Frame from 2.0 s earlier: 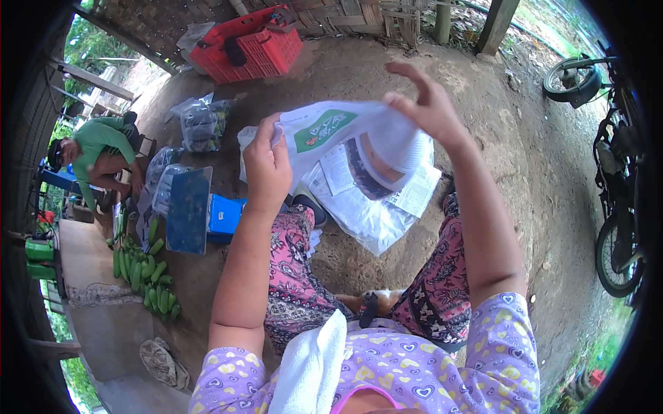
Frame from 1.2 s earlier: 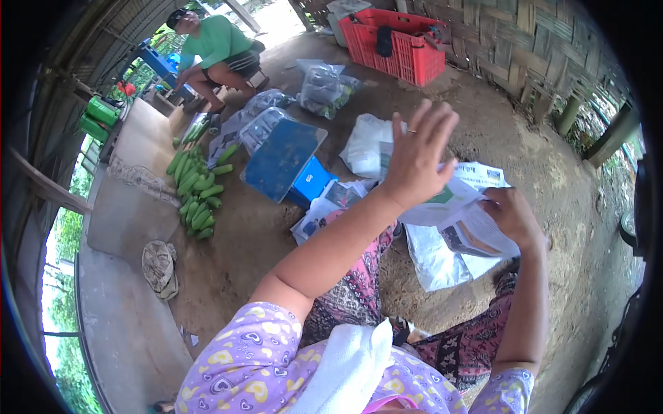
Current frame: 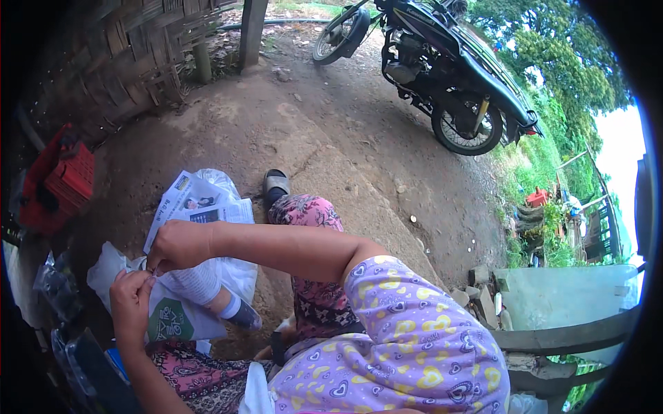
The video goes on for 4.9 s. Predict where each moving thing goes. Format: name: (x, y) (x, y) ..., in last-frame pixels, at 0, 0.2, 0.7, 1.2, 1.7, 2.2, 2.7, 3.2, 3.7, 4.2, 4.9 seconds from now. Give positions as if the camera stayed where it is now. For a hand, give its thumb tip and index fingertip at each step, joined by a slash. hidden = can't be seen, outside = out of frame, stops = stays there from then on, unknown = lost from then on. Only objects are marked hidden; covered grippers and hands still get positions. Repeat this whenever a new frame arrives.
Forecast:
newspaper sheet with green hexagon logo: (186, 305) (195, 304) (199, 274) (199, 273) (169, 294) (119, 256) (128, 249) (111, 295) (161, 343) (160, 342) hidden
newspaper half-sheet with group photo: hidden hidden hidden hidden (231, 230) (236, 129) (144, 247) (104, 259) hidden hidden hidden
newspaper sheet with colourful drink adverts: (230, 214) (230, 214) (230, 214) (230, 214) (230, 214) (230, 214) (230, 214) (230, 214) (230, 214) (213, 228) (107, 248)
left hand: (150, 279)/(146, 283) (152, 283)/(147, 278) (149, 290)/(137, 291) (151, 290)/(139, 295) (135, 288)/(132, 285) (80, 282)/(86, 279) (107, 243)/(119, 240) (75, 277)/(81, 273) (179, 390)/(181, 389) (172, 386)/(172, 388) (154, 249)/(123, 215)
right hand: (166, 276)/(158, 270) (189, 266)/(184, 253) (194, 228)/(192, 212) (198, 221)/(197, 208) (204, 182)/(204, 175) (274, 88)/(277, 92) (126, 240)/(126, 227) (144, 242)/(139, 231) (230, 222)/(232, 217) (252, 230)/(262, 223) (133, 197)/(133, 185)

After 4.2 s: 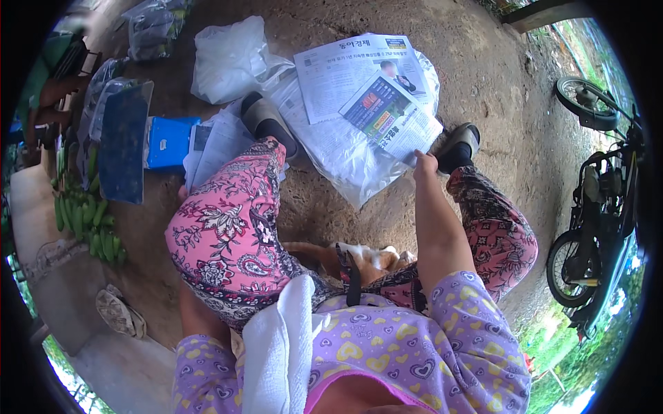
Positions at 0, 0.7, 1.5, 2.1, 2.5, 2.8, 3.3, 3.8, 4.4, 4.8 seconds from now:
newspaper sheet with colourful drink adverts: (392, 119) (432, 56) (469, 117) (444, 77) (504, 154) (477, 150) (474, 111) (444, 142) (445, 131) (435, 141)
left hand: (186, 196)/(183, 197) (389, 106)/(391, 28) (430, 87)/(405, 66) (248, 11)/(254, 17) (333, 41)/outside (385, 73)/(367, 14) (330, 69)/(344, 30) (414, 70)/(400, 66) (408, 57)/(398, 63) (401, 56)/(396, 75)
right hand: (404, 149)/(414, 151) (423, 29)/(419, 16) (426, 76)/(424, 68) (535, 70)/(532, 63) (536, 81)/(538, 80) (510, 67)/(510, 66) (527, 68)/(527, 66) (422, 81)/(411, 63) (414, 81)/(409, 55) (411, 87)/(404, 64)

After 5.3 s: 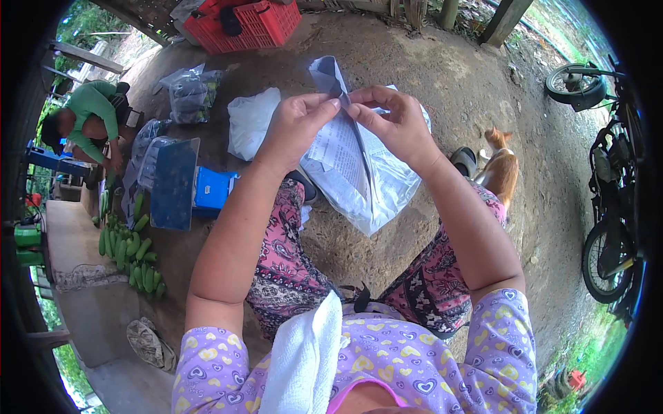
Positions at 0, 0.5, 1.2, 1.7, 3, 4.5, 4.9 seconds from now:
newspaper sheet with colourful drink adverts: (347, 132) (342, 129) (385, 119) (377, 122) (346, 203) (364, 170) (369, 167)
left hand: (335, 102)/(346, 103) (336, 108)/(337, 111) (291, 137)/(292, 119) (333, 128)/(330, 118) (346, 156)/(338, 154) (311, 151)/(307, 143) (314, 147)/(308, 142)
right hand: (354, 109)/(352, 103) (359, 110)/(360, 104) (455, 66)/(455, 61) (440, 70)/(438, 65) (360, 156)/(364, 147) (425, 123)/(435, 120) (432, 118)/(441, 116)

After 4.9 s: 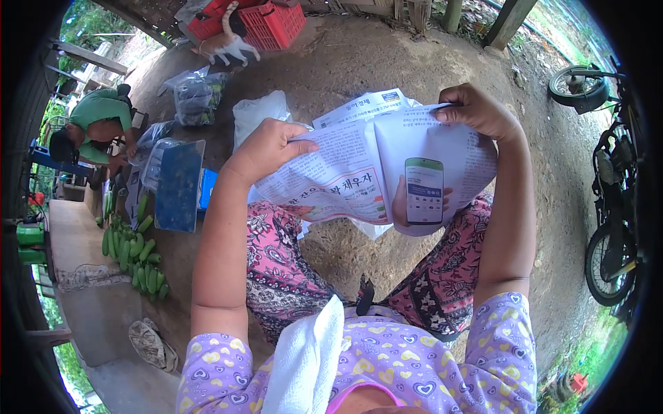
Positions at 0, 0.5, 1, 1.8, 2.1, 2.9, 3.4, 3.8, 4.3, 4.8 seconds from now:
newspaper sheet with colourful drink adverts: (371, 171) (323, 184) (301, 105) (328, 104) (328, 63) (253, 223) (268, 218) hidden hidden hidden
newspaper half-sheet with phone advert: hidden (435, 148) (479, 86) (334, 106) (331, 60) hidden hidden hidden hidden hidden
stack of torn newspaper sheets: (263, 189) (263, 189) (263, 189) (263, 189) (263, 189) (263, 189) (263, 189) (218, 231) (232, 231) (230, 228)
left hand: (316, 151)/(311, 146) (293, 139)/(289, 136) (229, 107)/(232, 113) (325, 84)/(327, 93) (354, 73)/(338, 72) (240, 247)/(242, 244) (253, 241)/(233, 240) (252, 227)/(230, 225) (263, 238)/(257, 239) (249, 227)/(242, 227)
right hand: (433, 121)/(443, 119) (455, 103)/(459, 104) (531, 88)/(529, 88) (339, 97)/(348, 92) (347, 103)/(345, 88) (420, 153)/(411, 133) (407, 157)/(406, 139) (402, 167)/(407, 150) (414, 171)/(412, 152) (414, 180)/(410, 162)

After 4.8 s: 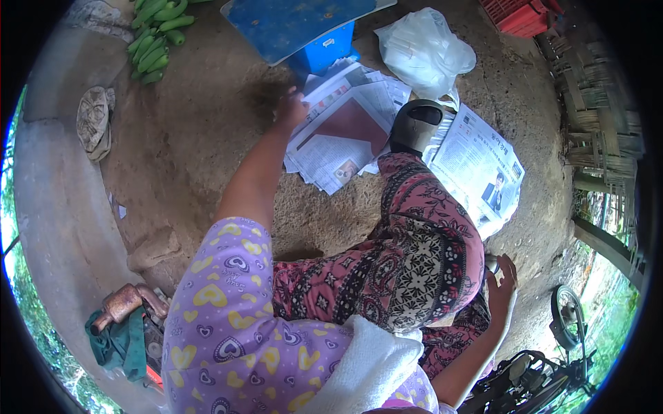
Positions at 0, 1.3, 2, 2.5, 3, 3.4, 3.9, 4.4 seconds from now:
stack of torn newspaper sheets: (342, 126) (360, 120) (372, 119) (377, 118) (369, 123) (339, 133) (300, 155) (339, 129)
left hand: (308, 104)/(300, 96) (329, 97)/(319, 90) (337, 105)/(327, 98) (341, 102)/(337, 102) (326, 105)/(313, 97) (293, 119)/(286, 121) (270, 136)/(269, 133) (321, 119)/(309, 121)
right hand: (489, 273)/(500, 258) (486, 277)/(495, 261) (482, 275)/(492, 260) (480, 277)/(490, 262) (480, 278)/(489, 264) (478, 277)/(487, 262) (479, 272)/(486, 258) (474, 281)/(480, 268)

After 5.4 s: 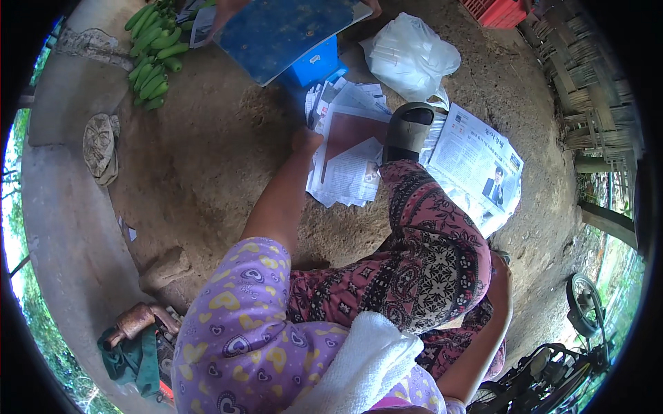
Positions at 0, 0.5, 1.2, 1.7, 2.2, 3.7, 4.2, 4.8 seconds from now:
stack of torn newspaper sheets: (347, 143) (346, 143) (331, 171) (306, 168) (297, 183) (198, 127) (145, 23) (158, 3)
left hand: (320, 138)/(312, 136) (330, 142)/(322, 140) (308, 164)/(302, 161) (281, 179)/(278, 177) (272, 191)/(267, 186) (172, 136)/(169, 135) (121, 42)/(121, 46) (133, 22)/(135, 25)
right hand: (481, 271)/(488, 253) (482, 270)/(490, 253) (494, 268)/(502, 247) (525, 387)/(534, 360) unknown

